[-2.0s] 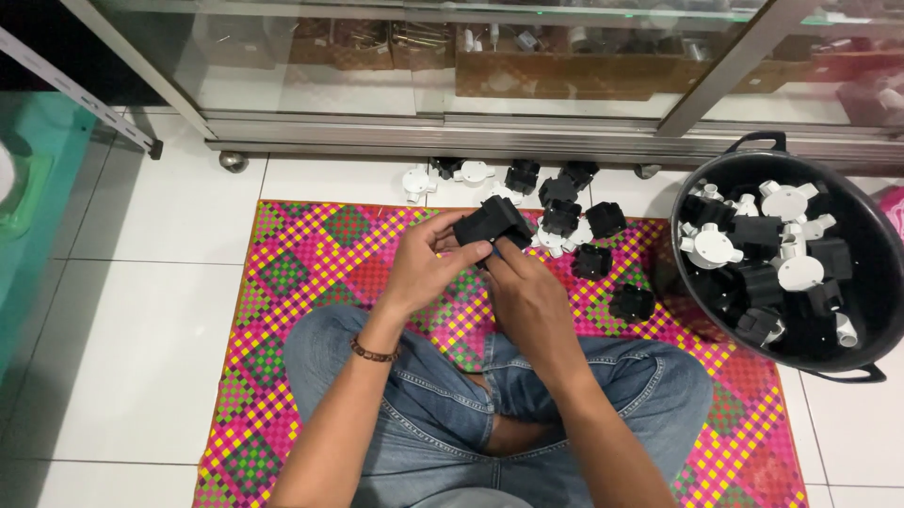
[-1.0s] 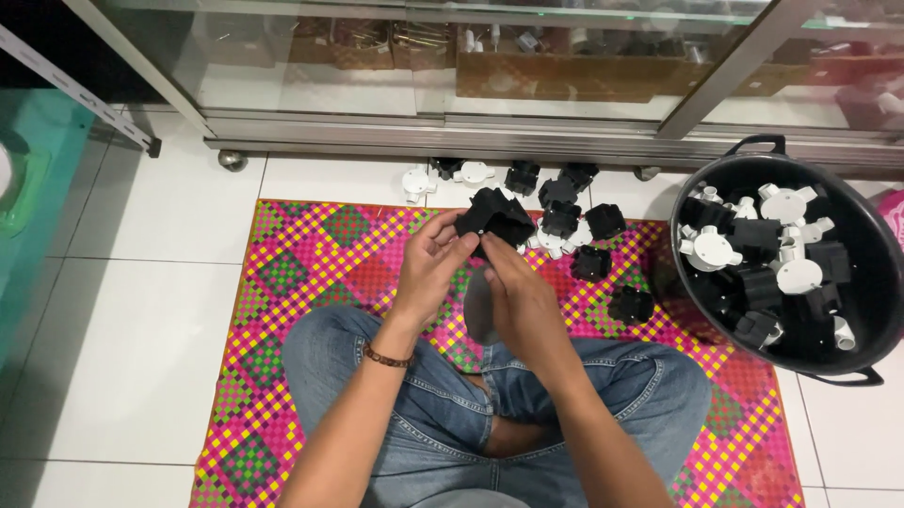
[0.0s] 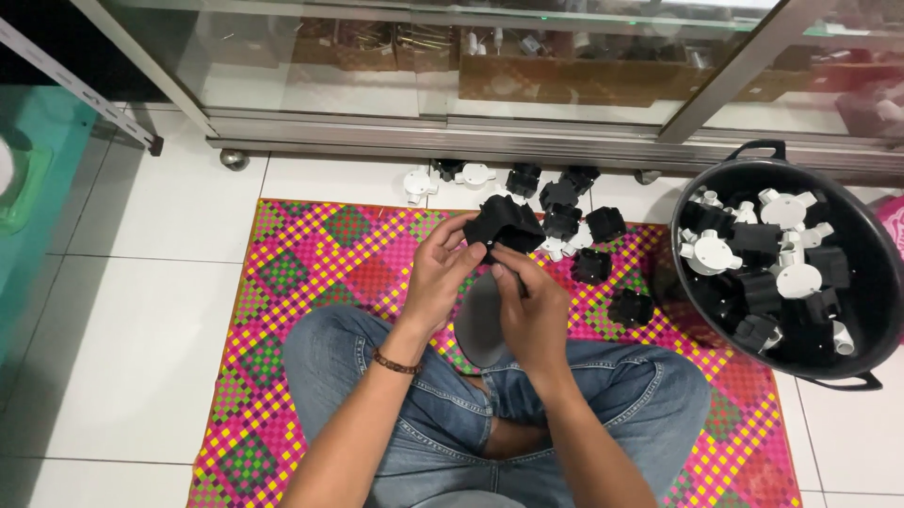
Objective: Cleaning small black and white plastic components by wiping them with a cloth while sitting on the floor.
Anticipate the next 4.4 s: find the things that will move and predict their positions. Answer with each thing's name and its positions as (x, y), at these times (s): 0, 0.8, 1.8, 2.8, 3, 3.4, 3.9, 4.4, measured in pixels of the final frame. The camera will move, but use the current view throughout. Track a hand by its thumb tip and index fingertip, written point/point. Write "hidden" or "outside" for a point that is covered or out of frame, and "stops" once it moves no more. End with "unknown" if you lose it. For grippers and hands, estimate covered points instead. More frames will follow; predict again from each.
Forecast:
black plastic junction box: (504, 226) (509, 227) (493, 227) (501, 223) (487, 228) (491, 259) (484, 253) (476, 253)
grey and blue cloth: (482, 316) (478, 313) (487, 310) (472, 324) (486, 326) (504, 318) (490, 310) (483, 336)
left hand: (487, 245)/(479, 212) (492, 252)/(483, 215) (480, 237)/(478, 211) (482, 245)/(479, 214) (453, 229)/(465, 210) (460, 233)/(481, 223) (480, 227)/(479, 213) (437, 222)/(472, 220)
right hand: (496, 267)/(490, 253) (488, 273)/(481, 249) (504, 271)/(489, 250) (494, 275)/(488, 252) (520, 277)/(516, 256) (536, 263)/(534, 249) (508, 273)/(517, 253) (506, 280)/(505, 261)

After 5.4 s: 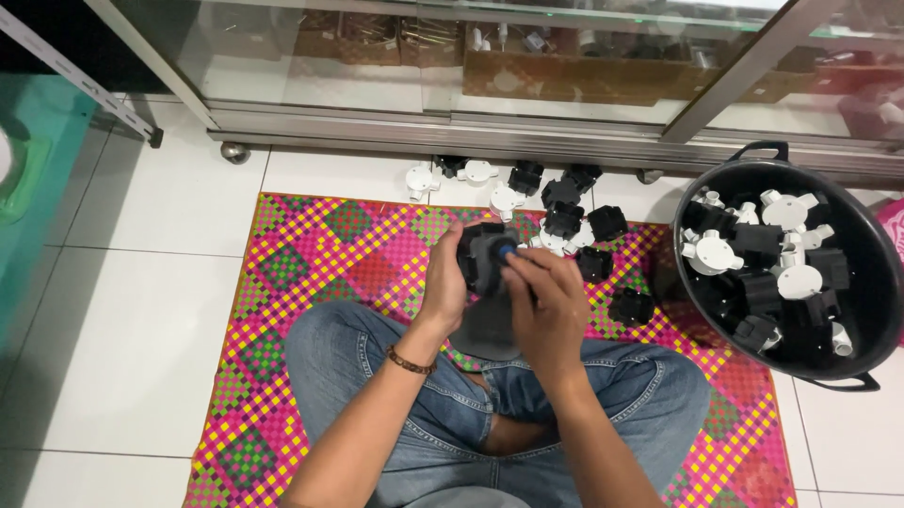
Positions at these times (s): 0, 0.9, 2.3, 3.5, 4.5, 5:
black plastic junction box: (483, 254) (490, 255) (615, 250) (736, 187) stops
black plastic junction box: (564, 220) (564, 220) (564, 220) (564, 220) (495, 239) (472, 240)
grey and blue cloth: (486, 325) (488, 327) (576, 341) (653, 281) (499, 298) (481, 336)
left hand: (458, 220)/(492, 215) (469, 224)/(503, 221) (558, 267)/(561, 223) (499, 310)/(501, 286) (474, 249)/(458, 227) (430, 252)/(433, 218)
right hand: (504, 267)/(506, 255) (485, 269)/(486, 259) (592, 281)/(638, 249) (639, 193)/(656, 186) (507, 277)/(501, 258) (500, 333)/(517, 280)

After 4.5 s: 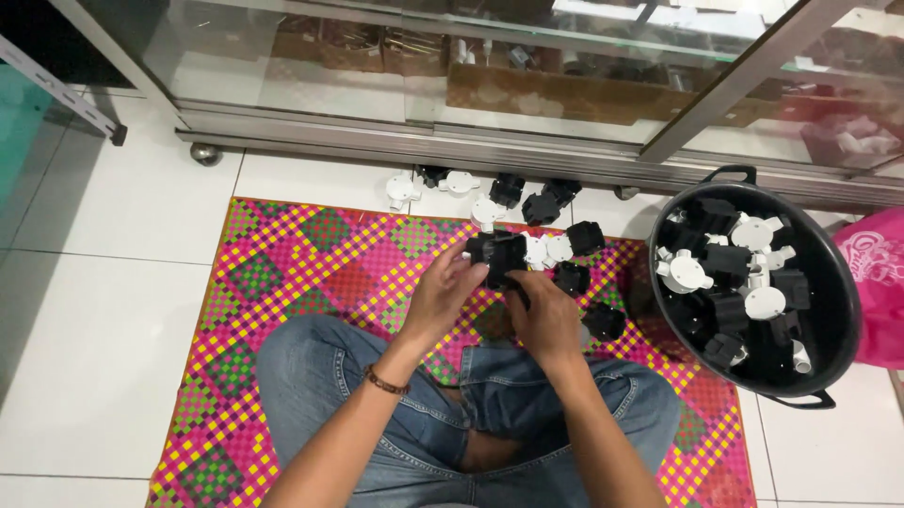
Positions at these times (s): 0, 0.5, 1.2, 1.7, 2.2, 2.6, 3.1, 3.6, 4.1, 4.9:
black plastic junction box: (497, 257) (478, 260) (492, 275) (485, 282) (499, 278) (497, 273) (494, 269) (491, 269) (499, 268) (498, 261)
grey and blue cloth: (501, 316) (490, 355) (532, 323) (499, 361) (511, 350) (531, 365) (499, 340) (507, 352) (493, 354) (503, 342)
left hand: (486, 269)/(468, 245) (450, 271)/(451, 237) (500, 326)/(479, 256) (446, 251)/(483, 231) (495, 284)/(503, 246) (474, 279)/(487, 240) (492, 284)/(489, 243) (500, 290)/(489, 242) (516, 295)/(490, 237) (520, 289)/(487, 228)
right hand: (510, 296)/(506, 278) (509, 353)/(529, 303) (565, 270)/(580, 262) (527, 313)/(527, 288) (541, 315)/(549, 300) (580, 328)/(585, 311) (529, 311)/(530, 302) (527, 304)/(528, 298) (528, 294)/(543, 283) (532, 286)/(539, 274)

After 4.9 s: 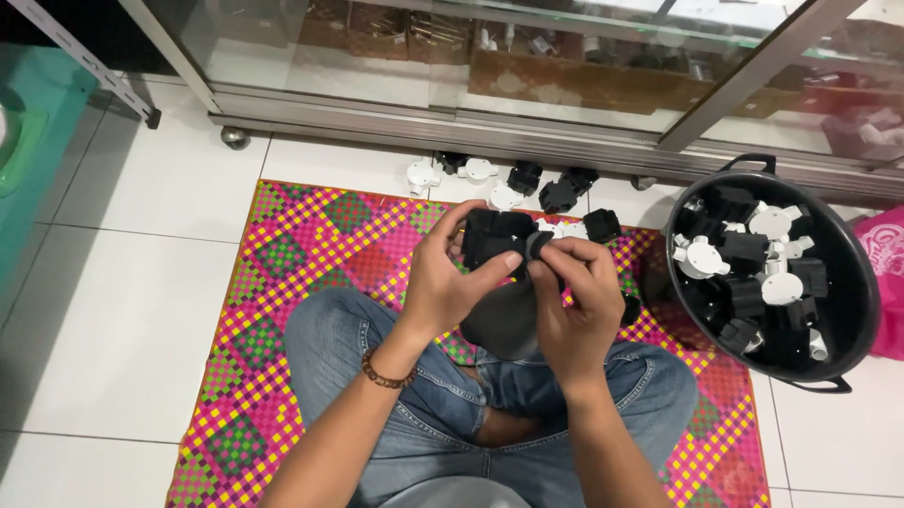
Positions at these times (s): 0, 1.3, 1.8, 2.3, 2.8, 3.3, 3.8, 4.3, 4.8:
black plastic junction box: (499, 241) (506, 232) (497, 228) (503, 235) (492, 223) (502, 234) (495, 231) (489, 230) (495, 236)
left hand: (520, 263)/(485, 206) (527, 252)/(497, 200) (520, 250)/(487, 195) (531, 266)/(494, 201) (510, 244)/(476, 190) (525, 263)/(500, 200) (521, 254)/(492, 195) (506, 242)/(485, 193) (521, 257)/(497, 199)
right hand: (533, 260)/(538, 246) (540, 253)/(537, 241) (536, 258)/(531, 243) (545, 247)/(546, 229) (533, 261)/(528, 242) (551, 246)/(556, 228) (540, 247)/(547, 238) (528, 255)/(536, 252) (545, 244)/(549, 240)

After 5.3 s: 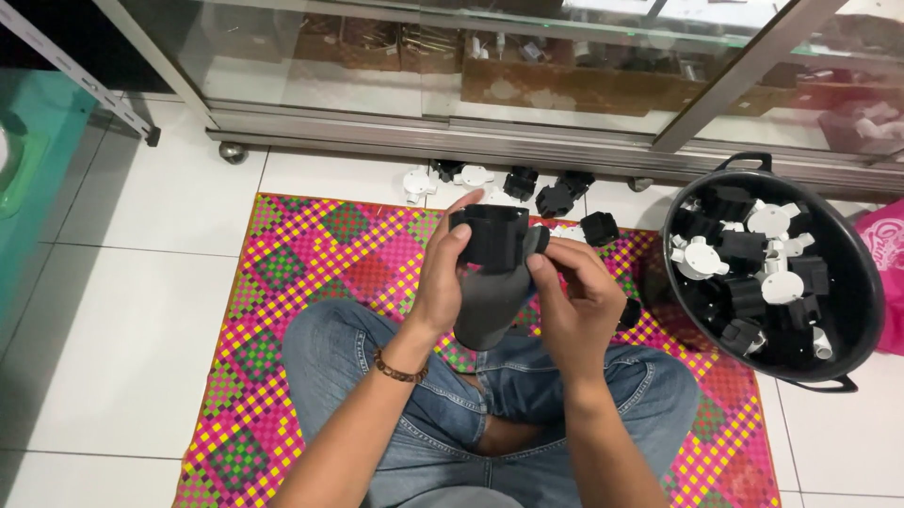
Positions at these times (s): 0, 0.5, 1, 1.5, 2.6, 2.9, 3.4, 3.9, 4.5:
grey and blue cloth: (493, 303) (504, 312) (497, 309) (499, 316) (488, 322) (486, 317) (495, 300) (507, 306) (502, 298)
left hand: (468, 226)/(484, 191) (488, 249)/(482, 203) (489, 249)/(478, 196) (496, 252)/(481, 202) (464, 234)/(470, 209) (455, 232)/(465, 208) (481, 233)/(471, 194) (501, 254)/(487, 204) (490, 249)/(476, 199)
right hand: (533, 254)/(535, 246) (532, 252)/(526, 244) (527, 261)/(510, 258) (534, 256)/(523, 253) (514, 270)/(511, 262) (521, 270)/(519, 262) (523, 269)/(524, 254) (527, 252)/(535, 232) (520, 261)/(527, 252)

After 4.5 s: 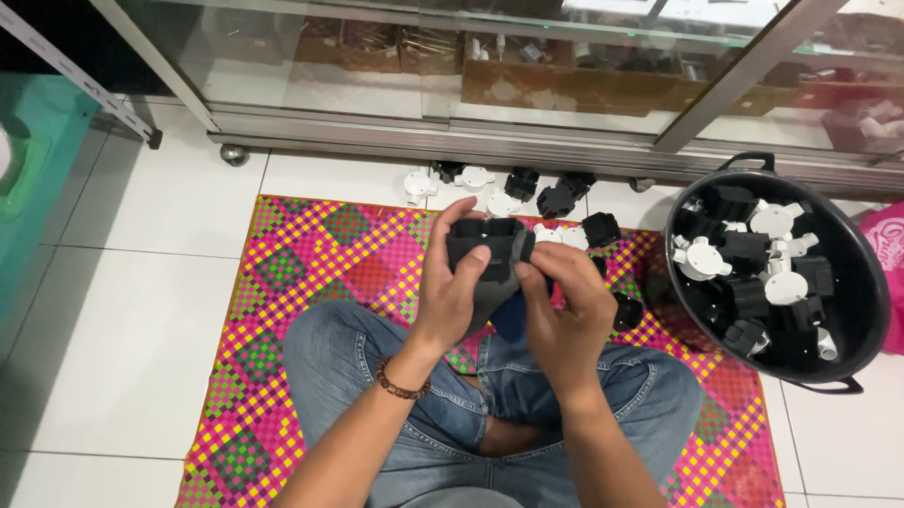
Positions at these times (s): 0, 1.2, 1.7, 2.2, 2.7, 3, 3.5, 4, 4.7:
black plastic junction box: (484, 248) (510, 245) (499, 243) (500, 249) (495, 245) (505, 256) (498, 246) (504, 256) (506, 252)
left hand: (490, 251)/(476, 200) (525, 283)/(515, 212) (501, 275)/(504, 216) (497, 276)/(505, 223) (493, 276)/(496, 218) (508, 290)/(510, 233) (500, 277)/(500, 223) (506, 289)/(510, 235) (509, 283)/(502, 227)
right hand: (520, 262)/(526, 253) (523, 269)/(520, 254) (523, 278)/(514, 244) (520, 274)/(510, 242) (526, 279)/(522, 268) (548, 249)/(551, 233) (533, 257)/(542, 247) (545, 247)/(549, 218) (551, 251)/(549, 239)

